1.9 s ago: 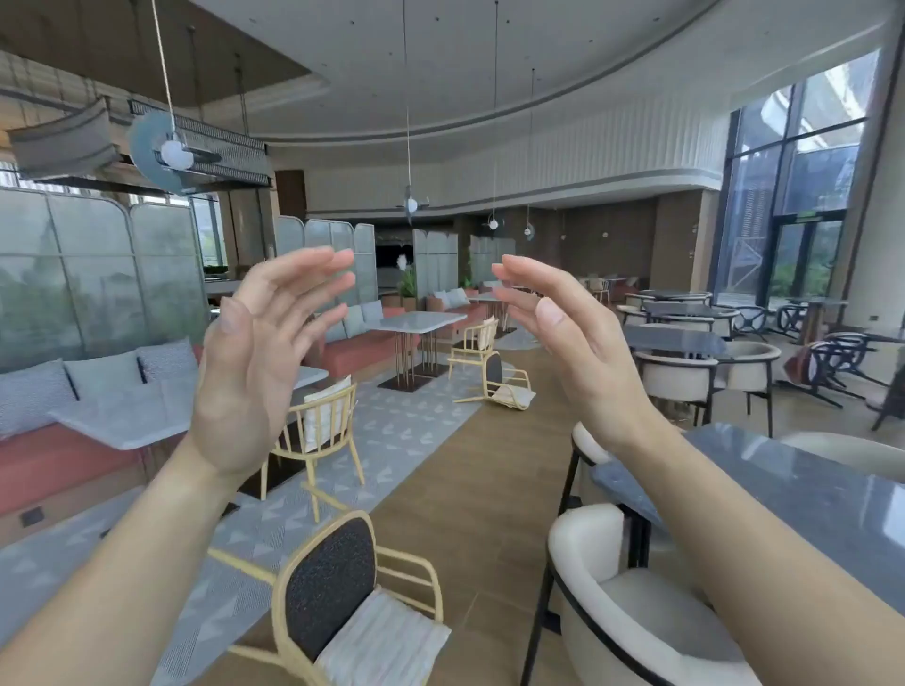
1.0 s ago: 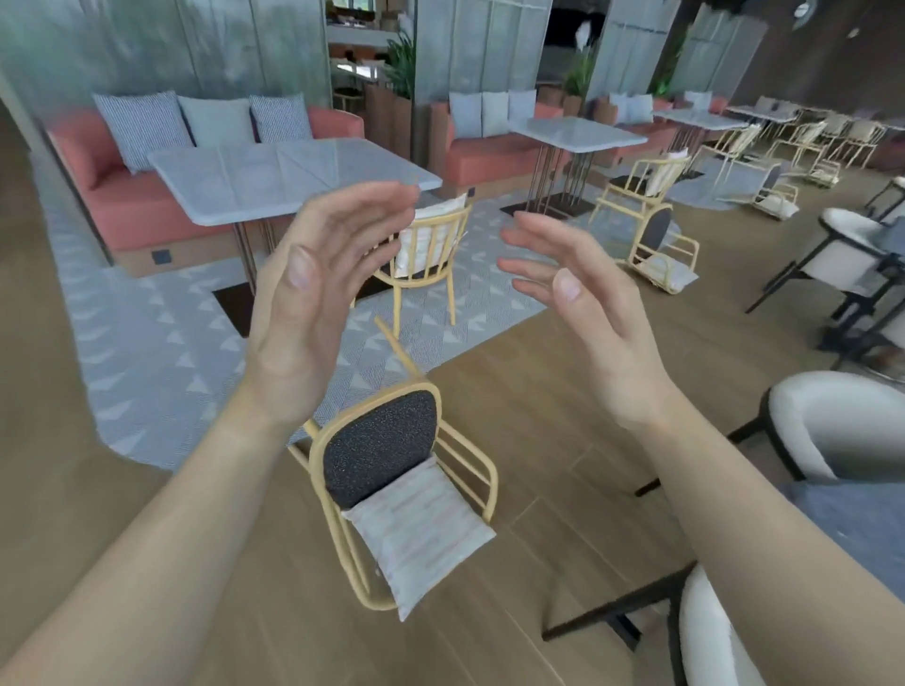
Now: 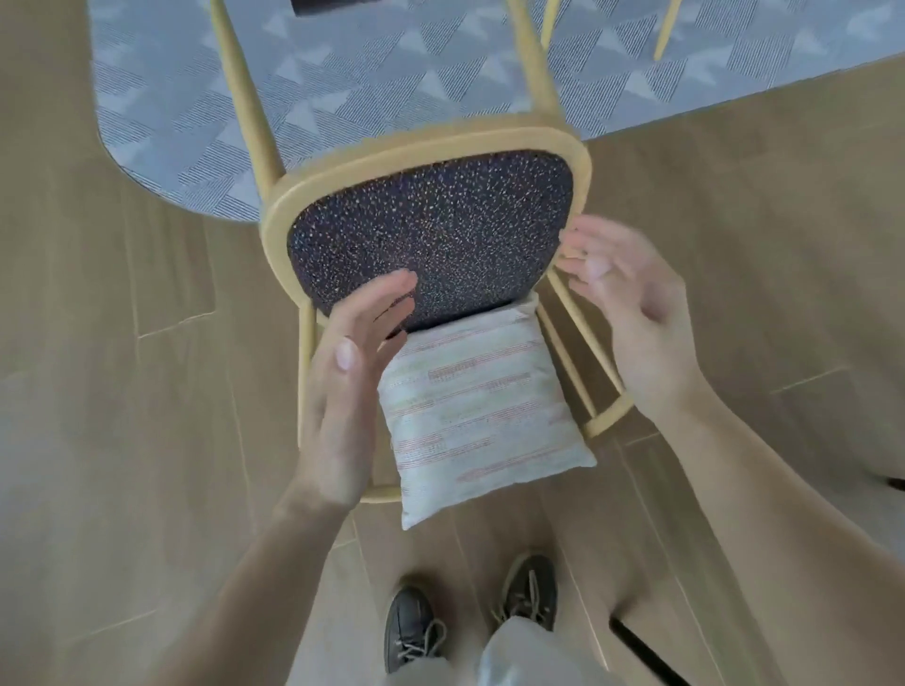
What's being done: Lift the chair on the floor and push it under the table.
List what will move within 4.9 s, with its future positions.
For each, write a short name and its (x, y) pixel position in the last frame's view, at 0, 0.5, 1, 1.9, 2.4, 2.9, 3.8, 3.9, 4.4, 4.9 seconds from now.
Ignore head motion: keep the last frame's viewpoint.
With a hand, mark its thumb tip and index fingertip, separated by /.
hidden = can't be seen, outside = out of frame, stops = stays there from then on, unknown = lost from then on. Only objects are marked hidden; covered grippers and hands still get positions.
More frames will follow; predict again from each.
wooden armchair with striped cushion: (450, 304) (450, 304) (445, 330) outside outside outside outside outside outside outside
left hand: (350, 318)/(403, 266) (426, 401)/(401, 370) (413, 408)/(388, 380) outside/(276, 44) unknown
right hand: (586, 247)/(573, 215) (514, 366)/(521, 340) (523, 374)/(528, 362) outside/(489, 30) unknown

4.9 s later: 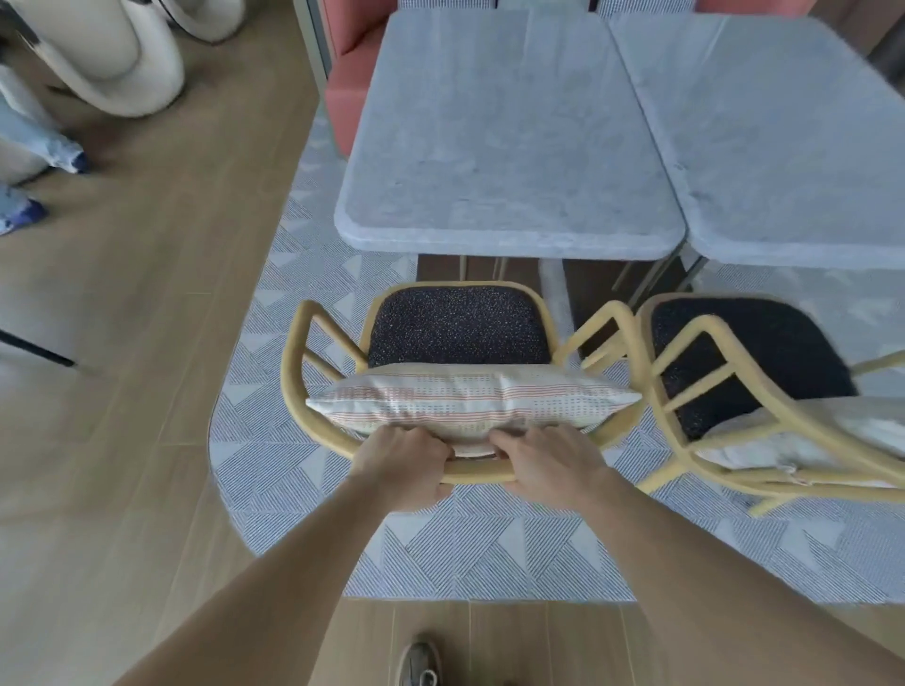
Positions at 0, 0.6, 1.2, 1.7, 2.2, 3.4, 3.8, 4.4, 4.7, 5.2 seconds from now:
wooden armchair with striped cushion: (464, 376) (439, 346) (450, 354) (497, 409) (565, 406) (624, 453) (624, 453) hidden hidden hidden
left hand: (450, 470)/(440, 464) (434, 475)/(422, 441) (419, 468)/(411, 460) (441, 520)/(435, 515) (504, 514)/(496, 501) (560, 494)/(529, 462) unknown
right hand: (499, 467)/(491, 436) (453, 468)/(466, 423) (462, 468)/(479, 452) (495, 521)/(509, 501) (554, 510)/(560, 486) (563, 495)/(561, 454) unknown

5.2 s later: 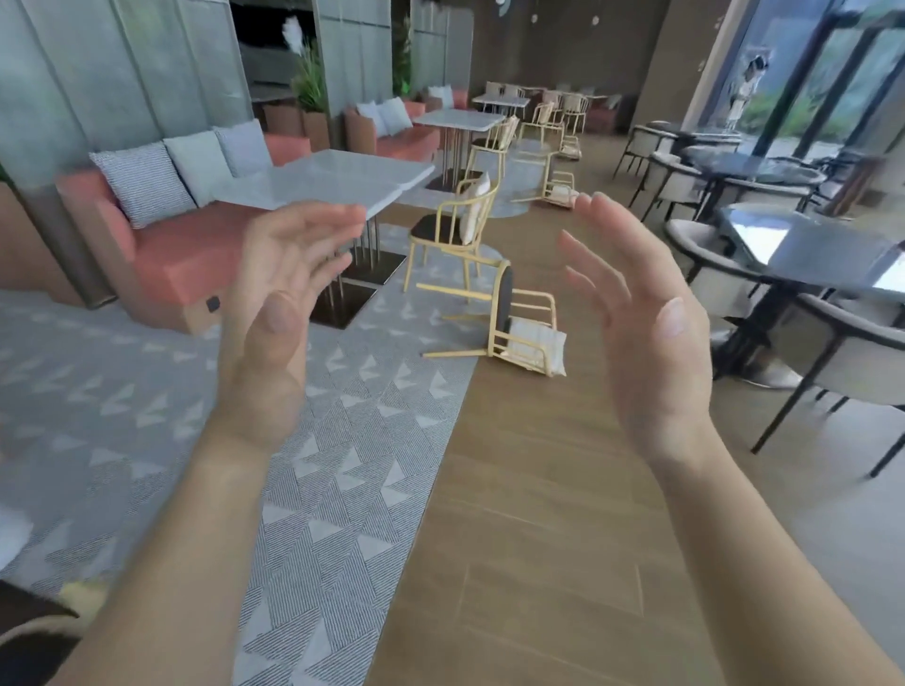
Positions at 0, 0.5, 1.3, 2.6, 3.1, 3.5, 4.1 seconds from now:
left hand: (297, 270)/(342, 212) (567, 154)/(571, 140) (623, 122)/(609, 117) (605, 143)/(585, 144) (570, 219)/(554, 223) (548, 286)/(534, 288) (535, 348)/(519, 354)
right hand: (659, 273)/(597, 202) (688, 168)/(667, 152) (678, 123)/(661, 119) (613, 137)/(588, 140) (567, 210)/(546, 213) (543, 281)/(528, 285) (536, 326)/(525, 326)

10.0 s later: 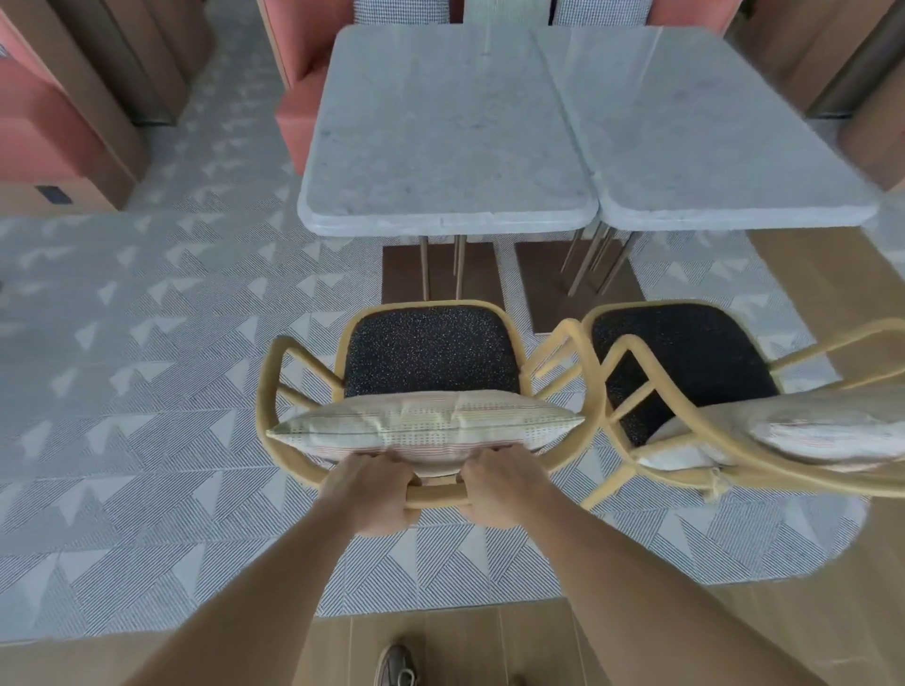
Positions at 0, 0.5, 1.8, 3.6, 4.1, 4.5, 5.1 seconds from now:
wooden armchair with striped cushion: (431, 402) (437, 425) (462, 443) hidden hidden hidden hidden
left hand: (417, 503)/(411, 498) (426, 527)/(420, 514) (461, 551)/(450, 534) unknown
right hand: (470, 493)/(482, 481) (471, 516)/(485, 498) (504, 543)/(519, 524) unknown

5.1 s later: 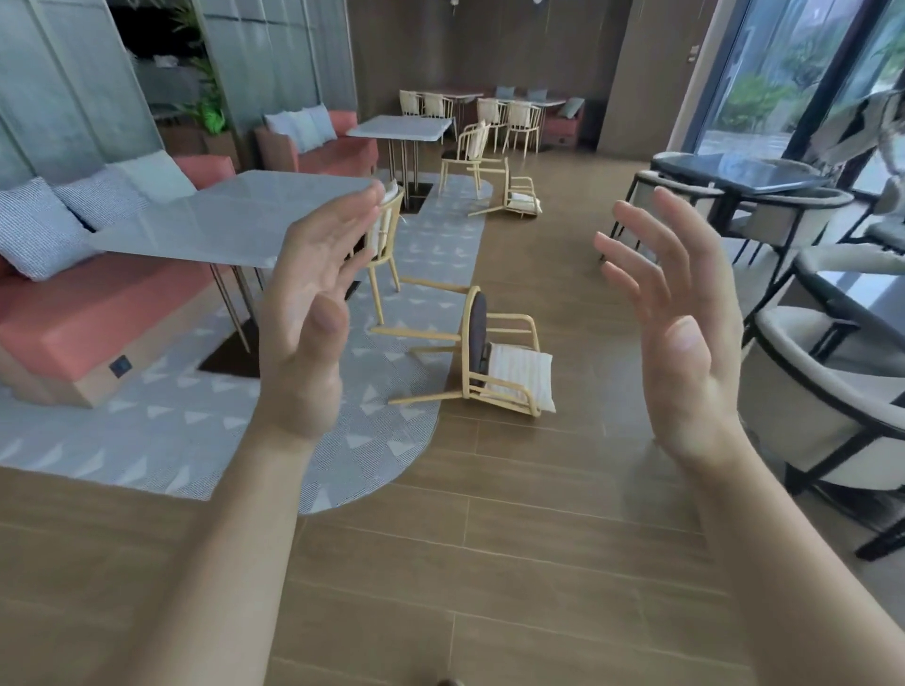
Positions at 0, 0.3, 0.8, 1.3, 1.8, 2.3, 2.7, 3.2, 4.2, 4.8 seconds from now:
wooden armchair with striped cushion: (488, 358) (488, 358) (488, 358) (488, 358) (488, 358) (488, 358) (488, 358) (488, 358) (484, 308) hidden
left hand: (339, 278)/(376, 193) (527, 158)/(531, 129) (638, 132)/(628, 120) (617, 124)/(601, 117) (584, 113)/(561, 111) (552, 152)/(531, 157) (532, 246)/(513, 255) (517, 352)/(504, 363) (511, 317)/(494, 331) unknown
right hand: (660, 297)/(638, 208) (670, 170)/(665, 147) (718, 142)/(700, 135) (662, 126)/(641, 122) (602, 118)/(576, 116) (547, 150)/(520, 155) (522, 237)/(502, 245) (515, 341)/(501, 342) (510, 302)/(503, 302) unknown

